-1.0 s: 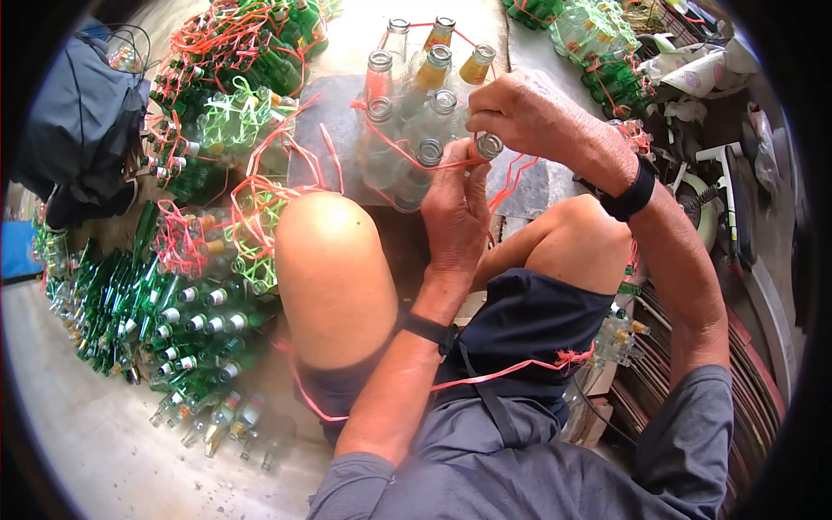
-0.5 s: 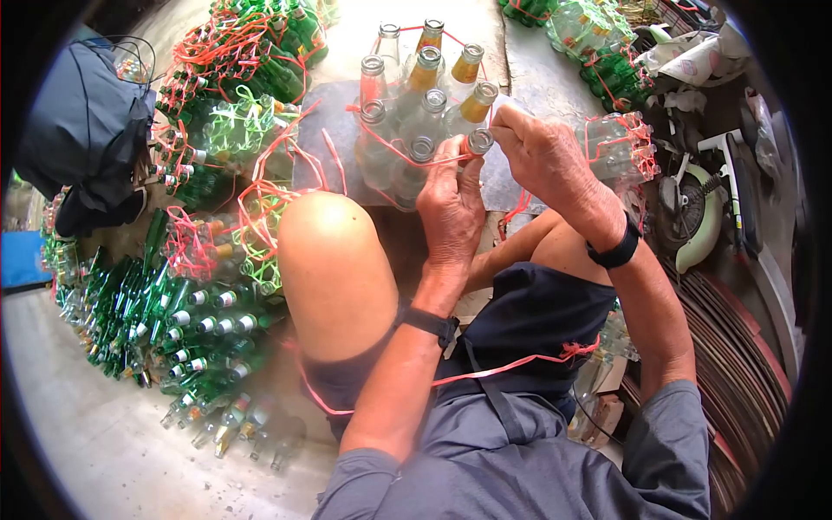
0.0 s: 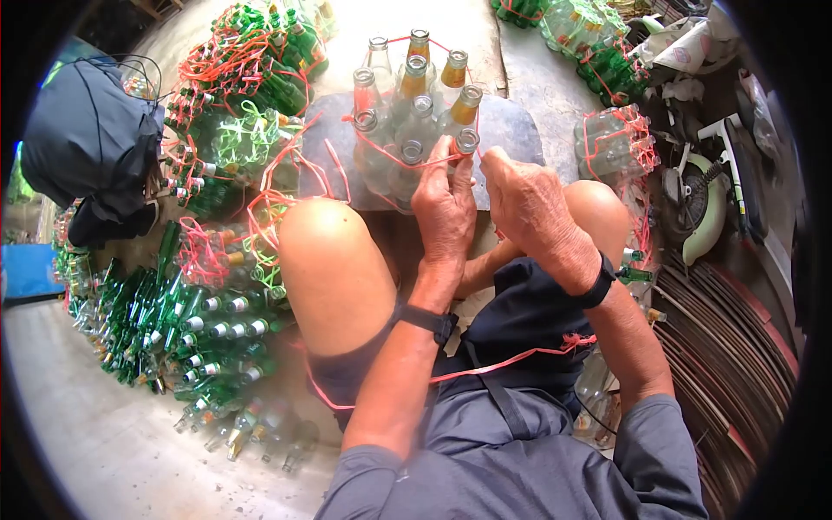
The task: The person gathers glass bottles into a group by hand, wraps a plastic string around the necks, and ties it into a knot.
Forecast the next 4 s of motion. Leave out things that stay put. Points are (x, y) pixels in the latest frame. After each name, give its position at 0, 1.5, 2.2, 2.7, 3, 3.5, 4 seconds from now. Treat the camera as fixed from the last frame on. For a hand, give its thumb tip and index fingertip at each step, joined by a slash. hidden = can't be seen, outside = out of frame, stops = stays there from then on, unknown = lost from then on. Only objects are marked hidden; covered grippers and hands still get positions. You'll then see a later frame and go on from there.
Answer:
red plastic string: (445, 159) (442, 164) (427, 164) (428, 163) (427, 163) (438, 160) (439, 159)
left hand: (468, 160)/(447, 137) (438, 173)/(433, 176) (431, 167)/(427, 180) (428, 167)/(432, 188) (429, 164)/(443, 182) (440, 161)/(463, 172) (444, 161)/(463, 162)
right hand: (487, 180)/(494, 169) (492, 151)/(480, 146) (446, 153)/(437, 138) (439, 144)/(434, 140) (442, 124)/(430, 121) (465, 115)/(450, 89) (460, 114)/(439, 83)

